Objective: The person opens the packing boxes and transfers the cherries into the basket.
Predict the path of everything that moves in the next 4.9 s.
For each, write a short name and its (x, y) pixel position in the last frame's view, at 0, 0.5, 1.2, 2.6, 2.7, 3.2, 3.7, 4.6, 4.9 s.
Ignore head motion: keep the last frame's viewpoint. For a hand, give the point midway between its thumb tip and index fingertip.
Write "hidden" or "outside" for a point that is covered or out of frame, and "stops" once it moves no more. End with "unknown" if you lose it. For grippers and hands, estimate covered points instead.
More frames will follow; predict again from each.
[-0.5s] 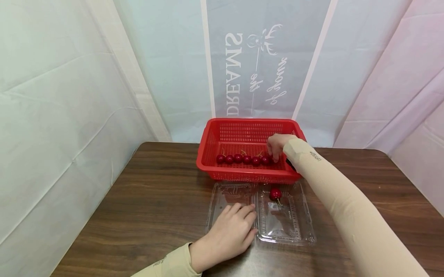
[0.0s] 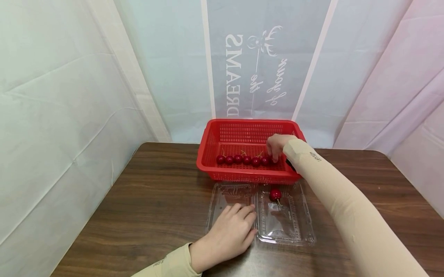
right hand: (275, 158) (273, 149) (271, 145) (276, 159) (278, 160) (285, 165) (289, 177) (287, 194) (287, 197)

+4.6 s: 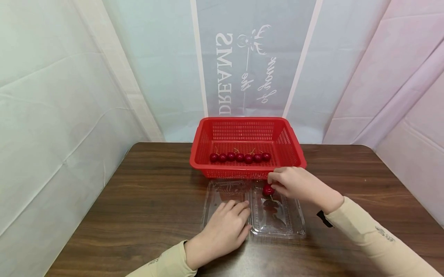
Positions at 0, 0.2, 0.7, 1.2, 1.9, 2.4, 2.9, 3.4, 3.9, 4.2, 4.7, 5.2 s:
right hand: (277, 189) (278, 192) (277, 193) (272, 193) (272, 195) (268, 199) (269, 201) (269, 202) (272, 202) (272, 203) (271, 201) (275, 199)

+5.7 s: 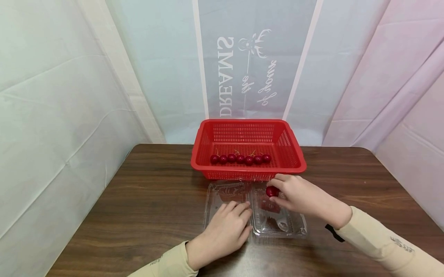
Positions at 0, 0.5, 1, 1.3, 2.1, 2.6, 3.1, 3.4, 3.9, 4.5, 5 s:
dark red cherry: (272, 192) (274, 183) (275, 172) (276, 167) (276, 160) (274, 156) (272, 152) (269, 151) (268, 150) (266, 150) (267, 153)
right hand: (274, 196) (276, 187) (277, 176) (278, 171) (278, 163) (276, 161) (275, 157) (274, 155) (273, 152) stops

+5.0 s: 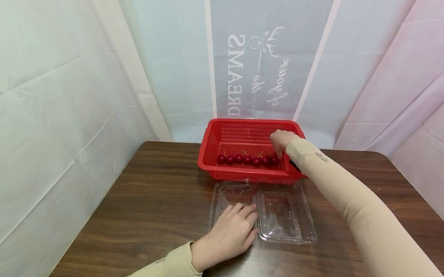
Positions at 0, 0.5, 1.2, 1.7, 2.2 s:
dark red cherry: (277, 155) (281, 157) (282, 160) stops

